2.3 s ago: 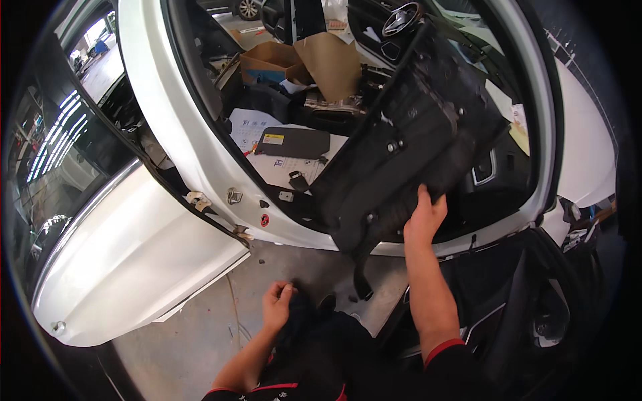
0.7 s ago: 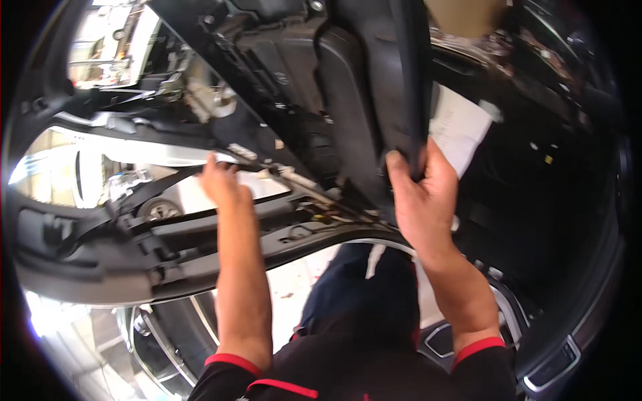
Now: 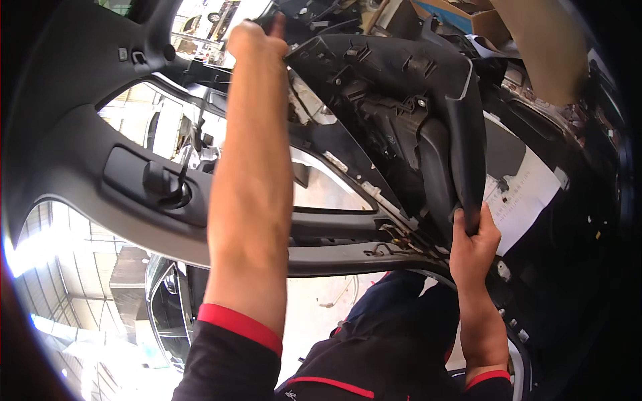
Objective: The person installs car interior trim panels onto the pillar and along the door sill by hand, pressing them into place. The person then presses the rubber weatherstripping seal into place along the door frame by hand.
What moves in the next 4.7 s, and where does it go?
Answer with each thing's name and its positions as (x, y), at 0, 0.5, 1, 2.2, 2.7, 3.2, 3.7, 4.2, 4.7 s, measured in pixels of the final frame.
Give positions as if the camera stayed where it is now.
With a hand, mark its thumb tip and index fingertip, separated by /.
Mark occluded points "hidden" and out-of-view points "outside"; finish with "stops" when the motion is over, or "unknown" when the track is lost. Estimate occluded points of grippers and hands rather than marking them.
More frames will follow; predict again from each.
black plastic pillar trim panel: (411, 125) (334, 181) (324, 179) (356, 232) (362, 230) (364, 229) stops
black seat belt: (206, 100) (169, 143) (176, 165) (301, 173) stops
left hand: (235, 25)/(242, 15) outside outside (297, 216)/(301, 197) (339, 197)/(324, 188) (353, 205)/(338, 218) (357, 204)/(338, 211) (357, 203)/(338, 211) (361, 207)/(344, 214)
right hand: (457, 214)/(462, 193) (360, 205)/(355, 174) (344, 204)/(331, 176) (355, 258)/(361, 227) (378, 263)/(397, 230) (372, 267)/(391, 237) (373, 269)/(395, 239) (376, 267)/(395, 239) (379, 270)/(398, 240)

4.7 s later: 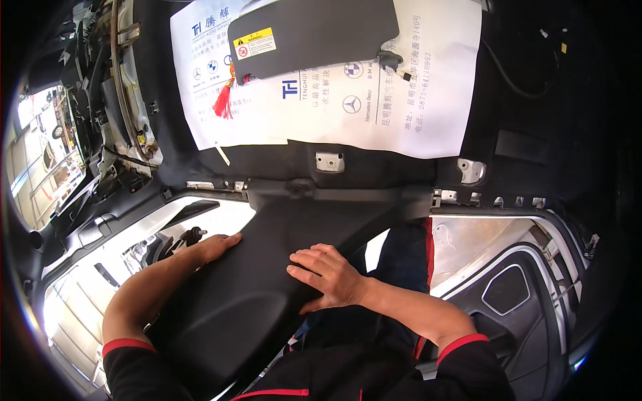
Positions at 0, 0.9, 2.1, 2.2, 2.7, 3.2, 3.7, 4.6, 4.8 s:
black plastic pillar trim panel: (263, 263) (267, 260) (285, 263) (282, 269) (252, 268) (227, 298) (169, 290) (168, 359) (203, 230)
left hand: (241, 235)/(237, 249) (244, 219)/(241, 237) (283, 328)/(257, 287) (285, 335)/(261, 291) (291, 347)/(285, 322) (295, 319)/(282, 302) (301, 351)/(291, 339) (304, 359)/(295, 348) (309, 341)/(301, 329)
right hand: (305, 310)/(292, 270) (314, 277)/(313, 247) (336, 210)/(330, 203) (331, 213)/(331, 205) (339, 216)/(334, 207) (316, 255)/(310, 241) (291, 294)/(289, 281) (235, 377)/(211, 357) (316, 263)/(323, 231)

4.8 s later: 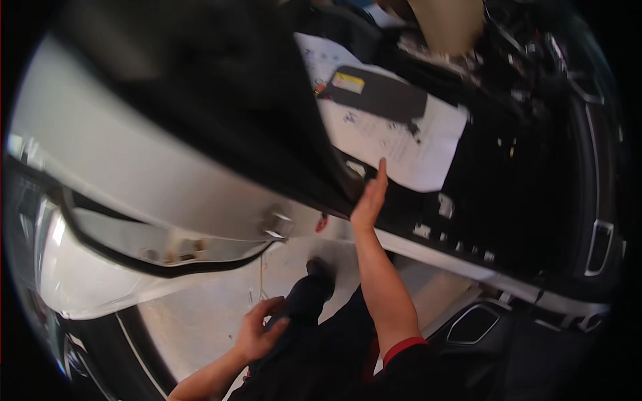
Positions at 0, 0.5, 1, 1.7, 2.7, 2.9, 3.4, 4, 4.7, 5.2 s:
black plastic pillar trim panel: (291, 115) (263, 156) (257, 149) (268, 112) (313, 90) (298, 98) (307, 100) (309, 110) (295, 112) (292, 135)
left hand: (286, 318)/(280, 297) (320, 327)/(313, 306) (292, 243)/(264, 218) (222, 168)/(136, 178) (240, 174)/(149, 184) (216, 165)/(125, 177) (298, 187)/(163, 184) (313, 188)/(170, 176) (278, 193)/(156, 188) (312, 198)/(159, 199)
right hand: (367, 176)/(378, 155) (361, 189)/(365, 175) (327, 167)/(316, 151) (225, 25)/(178, 48) outside outside outside/(175, 15) outside/(159, 14) outside/(162, 25) (203, 23)/(175, 49)

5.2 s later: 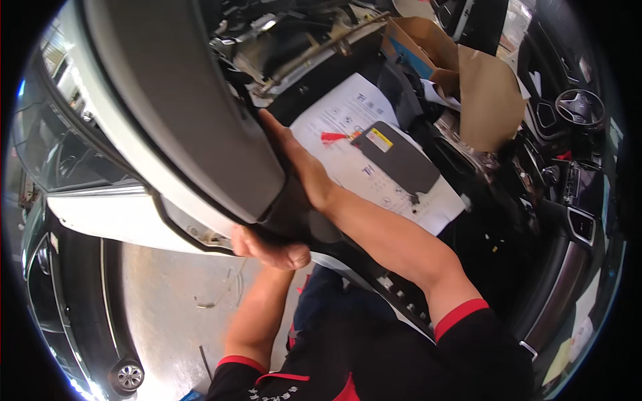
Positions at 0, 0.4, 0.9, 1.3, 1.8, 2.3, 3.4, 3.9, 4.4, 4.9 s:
black plastic pillar trim panel: (306, 223) (320, 217) (320, 226) (316, 225) (320, 235) (285, 206) (267, 206) (266, 199) (322, 227) (322, 227)
left hand: (302, 254)/(235, 225) (307, 219)/(244, 217) (310, 235)/(247, 222) (358, 276)/(350, 265) (363, 240)/(352, 244) (291, 280)/(285, 283) unknown
right hand: (284, 127)/(261, 114) (285, 126)/(269, 104) (273, 118)/(255, 94) (275, 124)/(266, 93) (275, 136)/(266, 106) (272, 180)/(278, 132) (339, 212)/(338, 202) (361, 251)/(362, 246) (357, 275)/(352, 275) (358, 279)/(356, 277)

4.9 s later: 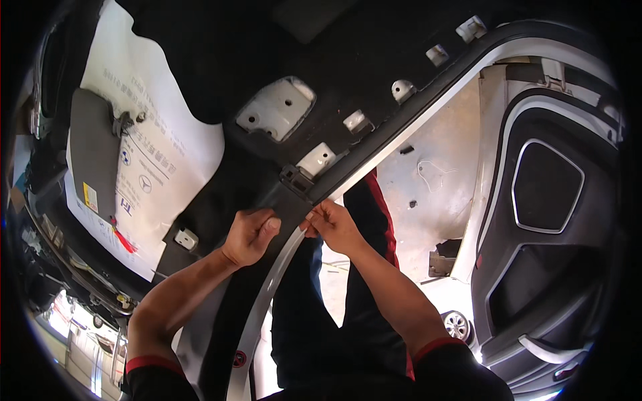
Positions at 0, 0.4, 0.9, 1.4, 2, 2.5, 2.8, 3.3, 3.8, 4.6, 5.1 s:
left hand: (275, 219)/(268, 231) (279, 214)/(271, 217) (274, 264)/(257, 222) (240, 318)/(215, 279) (266, 265)/(253, 218) (260, 260)/(254, 213) (280, 237)/(275, 191) (288, 212)/(304, 167) (280, 209)/(297, 163) (261, 266)/(248, 212) (256, 272)/(244, 216)
right hand: (309, 213)/(306, 214) (312, 212)/(307, 212) (299, 209)/(305, 214) (237, 273)/(231, 247) (302, 216)/(303, 217) (292, 204)/(290, 204) (295, 206)/(290, 208) (296, 202)/(288, 202) (299, 203)/(290, 204) (287, 221)/(279, 223) (280, 224)/(272, 226)

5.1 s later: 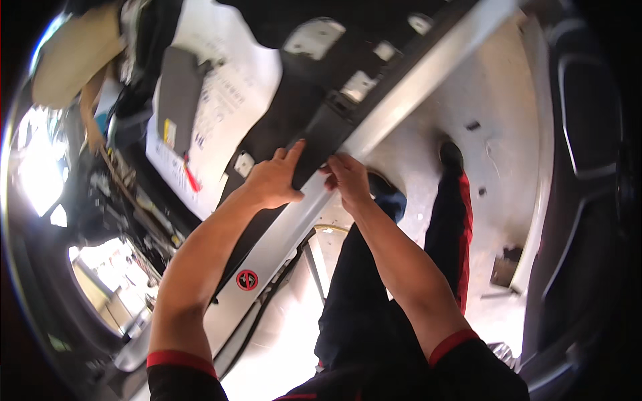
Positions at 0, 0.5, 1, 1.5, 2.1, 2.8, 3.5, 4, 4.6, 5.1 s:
left hand: (297, 196)/(297, 141) (266, 261)/(265, 253) (241, 250)/(246, 249) (243, 235)/(248, 231) (284, 187)/(283, 191) (219, 247)/(227, 246) (220, 259)/(224, 257) (265, 217)/(265, 226) (278, 206)/(275, 209) (279, 198)/(277, 205)
right hand: (330, 158)/(324, 161) (309, 201)/(289, 180) (314, 174)/(278, 153) (309, 172)/(272, 153) (326, 143)/(296, 129) (288, 181)/(262, 164) (287, 183)/(256, 166) (325, 153)/(297, 139) (338, 89)/(329, 69) (342, 90)/(318, 81)

